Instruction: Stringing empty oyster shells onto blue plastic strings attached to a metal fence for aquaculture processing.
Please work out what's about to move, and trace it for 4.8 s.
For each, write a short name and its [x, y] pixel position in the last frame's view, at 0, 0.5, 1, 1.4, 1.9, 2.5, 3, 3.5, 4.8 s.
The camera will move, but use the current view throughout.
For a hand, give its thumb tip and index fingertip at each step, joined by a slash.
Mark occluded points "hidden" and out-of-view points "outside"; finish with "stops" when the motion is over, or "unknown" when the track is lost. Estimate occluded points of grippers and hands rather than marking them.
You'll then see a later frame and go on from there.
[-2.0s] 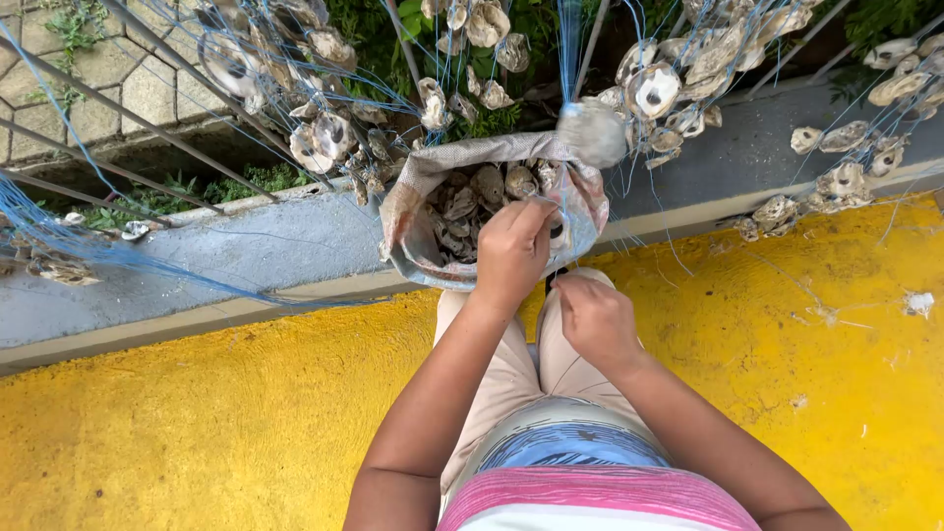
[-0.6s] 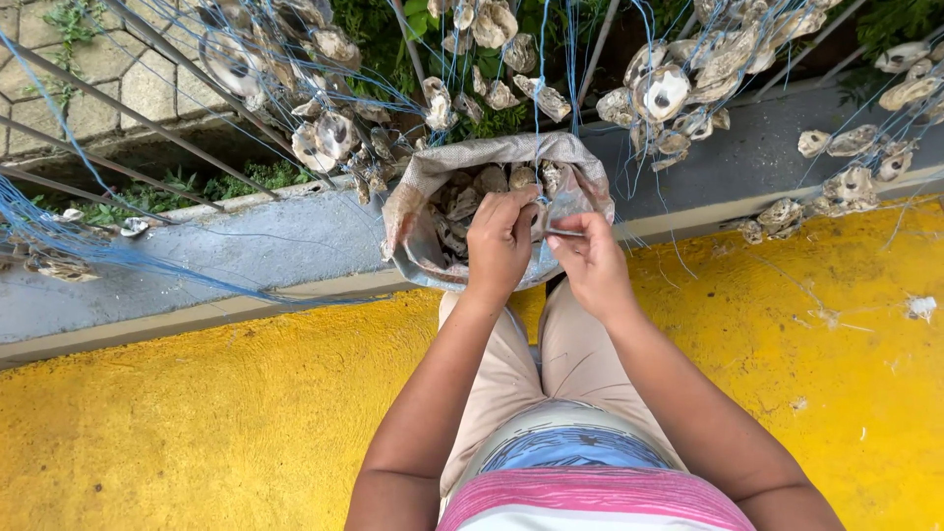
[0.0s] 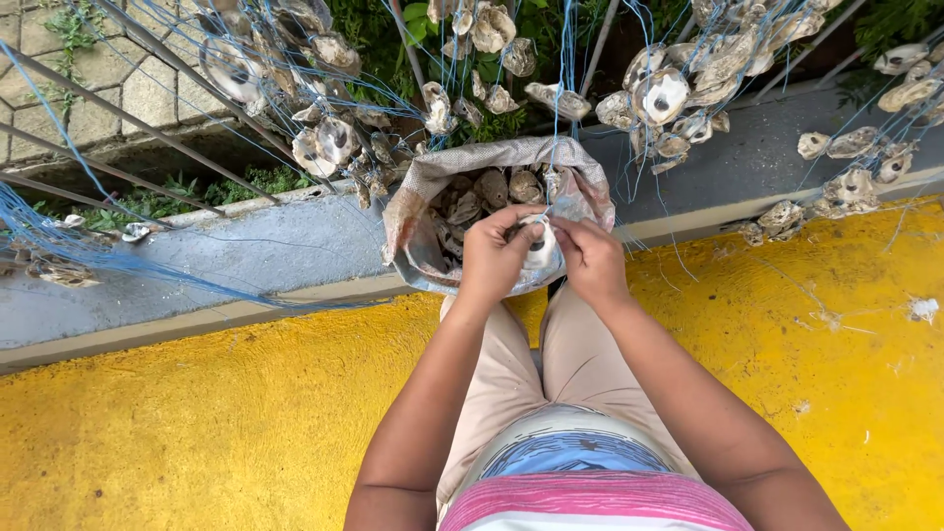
white oyster shell with dark spot: [538, 240] [539, 244] [527, 253] [449, 182] [474, 113] [549, 23] stops
blue plastic string with shells: [553, 170] [550, 170] [549, 174] [523, 229] [654, 244] [653, 176] [629, 202] [626, 191] [613, 212]
left hand: [541, 228]/[544, 210] [543, 219]/[550, 207] [539, 225]/[549, 223] [462, 169]/[467, 170] [498, 147]/[512, 148] [561, 225]/[558, 227] [476, 180]/[484, 171] [498, 189]/[501, 192] [517, 211]/[525, 184]
right hand: [559, 232]/[555, 221] [540, 273]/[533, 265] [536, 281]/[532, 277] [598, 283]/[593, 273] [696, 308]/[681, 299] [648, 248]/[646, 240] [634, 238]/[638, 228] [661, 224]/[657, 218] [628, 208]/[629, 201]

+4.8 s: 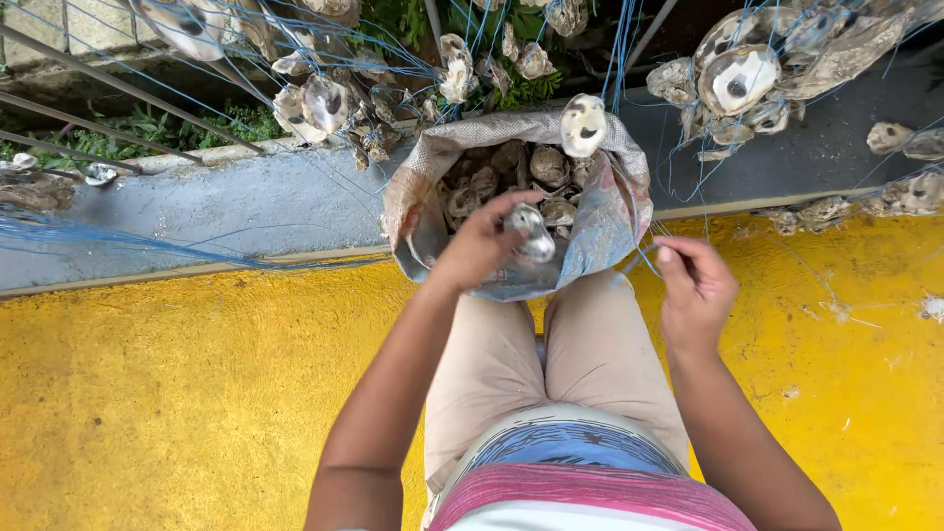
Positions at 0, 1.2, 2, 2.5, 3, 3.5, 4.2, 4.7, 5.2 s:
rough brownish oyster shell: hidden hidden hidden hidden hidden hidden hidden [513, 185] [539, 199]
blue plastic string with shells: [643, 251] [676, 245] [670, 240] [669, 248] [678, 237] [666, 242] [669, 245] [667, 242] [655, 245]
left hand: [530, 235]/[542, 201] [488, 196]/[487, 178] [529, 167]/[520, 155] [485, 217]/[483, 211] [563, 201]/[569, 159] [481, 199]/[484, 196] [527, 180]/[532, 173] [509, 179]/[508, 173] [532, 205]/[523, 186]
right hand: [662, 250]/[665, 241] [747, 275]/[749, 271] [715, 285]/[716, 277] [708, 288]/[709, 281] [716, 287]/[717, 278] [710, 286]/[711, 278] [703, 288]/[704, 281] [710, 283]/[710, 276] [688, 263]/[689, 257]

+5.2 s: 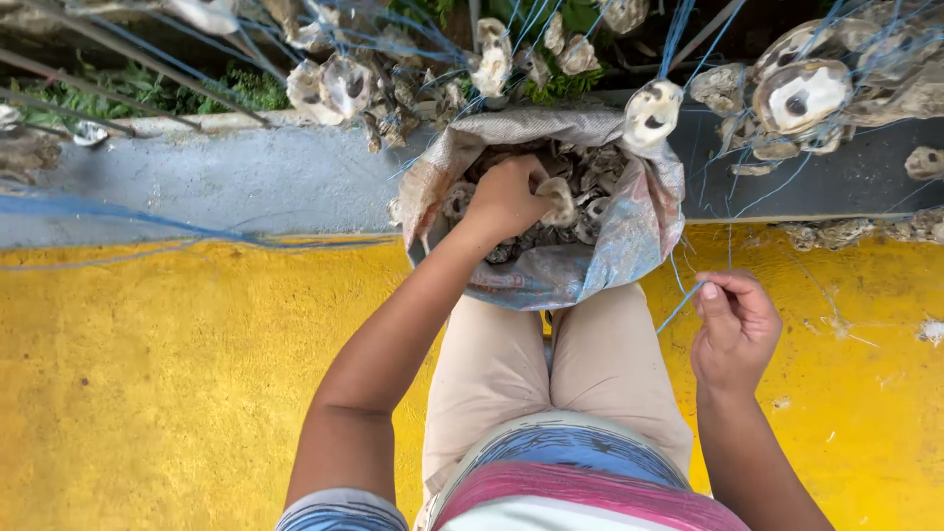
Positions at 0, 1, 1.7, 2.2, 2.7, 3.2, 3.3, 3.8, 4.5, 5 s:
white oyster shell with dark spot: [652, 114] [652, 114] [652, 114] [652, 114] [549, 171] [567, 188] [570, 192] [586, 208] [604, 223] [606, 222]
rough brownish oyster shell: [555, 201] [513, 345] [552, 361] [550, 368] [552, 340] [546, 353] [547, 360] [542, 353] [550, 356] [553, 364]
blue plastic string with shells: [674, 265] [639, 316] [584, 287] [590, 305] [551, 295] [587, 370] [589, 371] [576, 293] [582, 291] [587, 298]
left hand: [547, 207]/[539, 186] [511, 346]/[521, 318] [554, 351]/[561, 331] [552, 363]/[561, 342] [545, 344]/[555, 322] [550, 344]/[542, 300] [550, 348]/[539, 306] [542, 336]/[547, 332] [549, 334]/[555, 335] [559, 348]/[560, 337]
right hand: [706, 288]/[709, 282] [620, 332]/[622, 326] [578, 353]/[567, 337] [562, 406]/[548, 404] [633, 473]/[627, 473] [758, 432]/[750, 421] [759, 404]/[752, 396] [693, 259]/[711, 255] [587, 336]/[579, 315] [605, 307]/[597, 293]

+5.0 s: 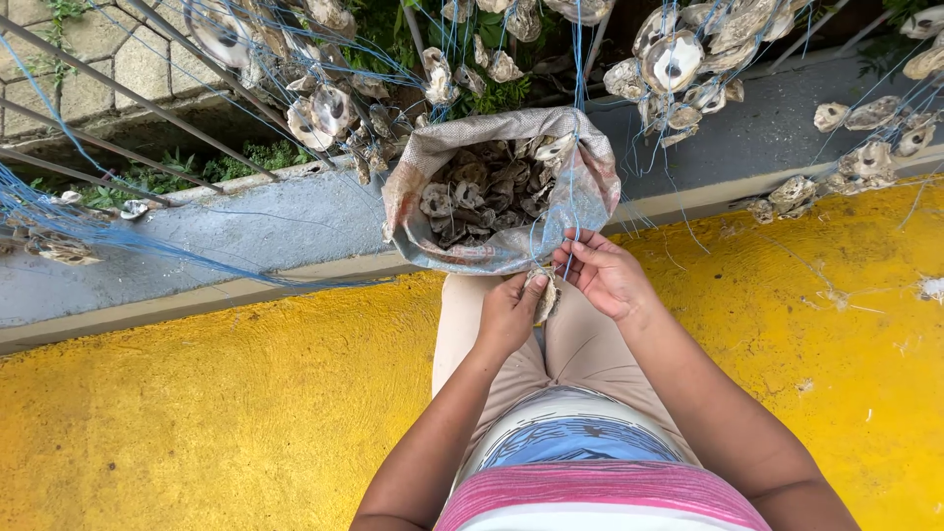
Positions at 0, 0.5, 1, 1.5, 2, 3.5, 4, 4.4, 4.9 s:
white oyster shell with dark spot: [553, 149] [565, 189] [507, 192] [534, 240] [512, 231] [521, 193] [526, 180] [528, 199] [524, 192]
rough brownish oyster shell: [543, 296] [536, 294] [533, 291] [531, 301] [524, 308] [523, 302] stops
blue plastic string with shells: [561, 236] [550, 240] [529, 233] [543, 196] [530, 185] [536, 222] [540, 225] stops
left hand: [543, 277]/[546, 276] [535, 279]/[535, 278] [535, 280]/[539, 269] [527, 284]/[539, 275] [526, 285]/[523, 277] [528, 285]/[536, 279] [531, 288]/[530, 257] [539, 293]/[533, 268] [541, 295]/[535, 272]
right hand: [578, 244]/[570, 235] [579, 283]/[563, 265] [569, 322]/[543, 260] [545, 305]/[539, 292] [541, 321]/[540, 312] [548, 288]/[540, 275] [554, 242]/[556, 242] [543, 244]/[544, 248] [564, 228]/[567, 229]

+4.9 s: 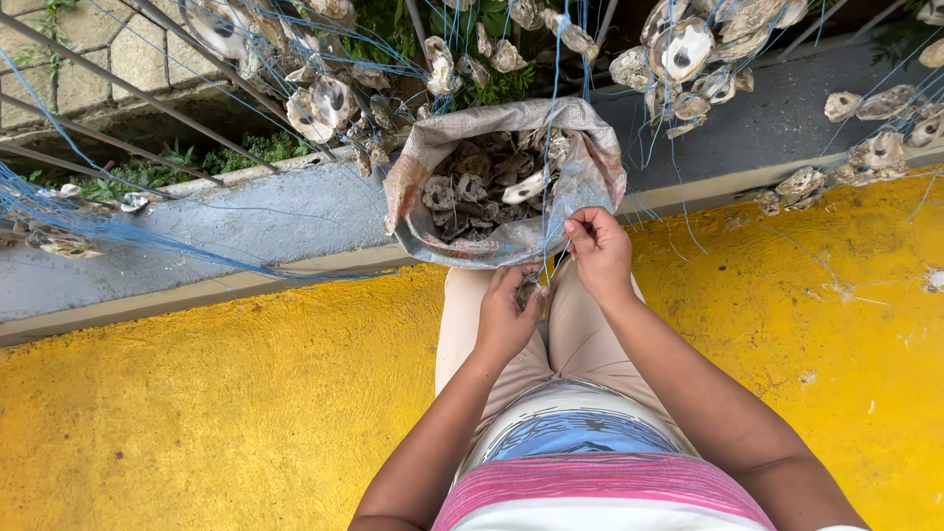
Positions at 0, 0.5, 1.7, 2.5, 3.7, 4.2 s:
white oyster shell with dark spot: [525, 187] [523, 196] [500, 184] [509, 220] hidden hidden
rough brownish oyster shell: [525, 292] [524, 291] [516, 300] [522, 304] [473, 56] [473, 56]
blue plastic string with shells: [546, 221] [541, 222] [512, 222] [534, 184] [354, 50] hidden
left hand: [543, 291]/[537, 268] [534, 288]/[525, 262] [512, 271]/[524, 271] [515, 281]/[532, 280] [319, 204]/[324, 196] [459, 163]/[471, 137]
right hand: [567, 222]/[569, 223] [542, 280]/[539, 266] [551, 322]/[526, 294] [532, 331]/[534, 329] [534, 261]/[510, 242] [579, 268]/[567, 252]

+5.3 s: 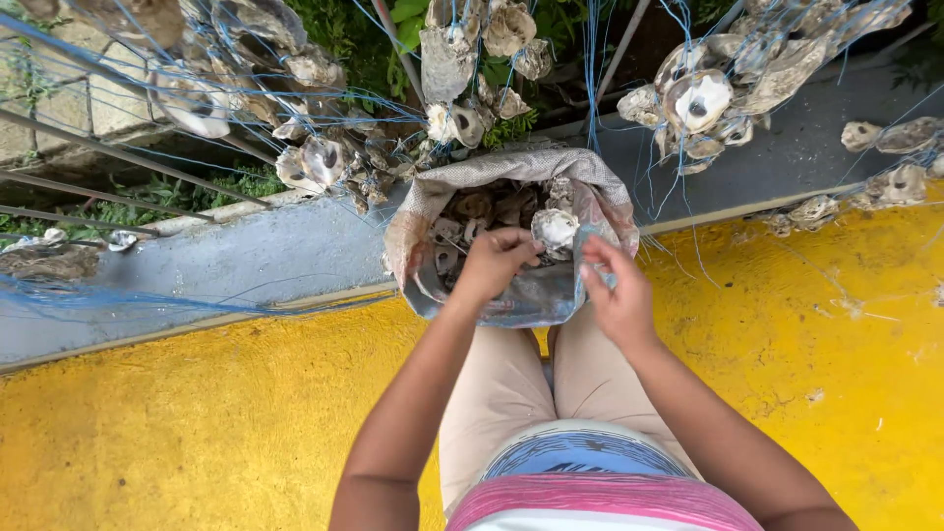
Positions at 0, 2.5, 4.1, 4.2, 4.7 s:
round whitish oyster shell: [555, 229] outside outside [406, 18] [527, 261]
blue plastic string: hidden [650, 16] hidden [760, 326] [551, 234]
left hand: [537, 251]/[539, 252] outside outside outside [515, 246]/[535, 234]
right hand: [575, 277]/[579, 251] [595, 51]/[568, 46] unknown

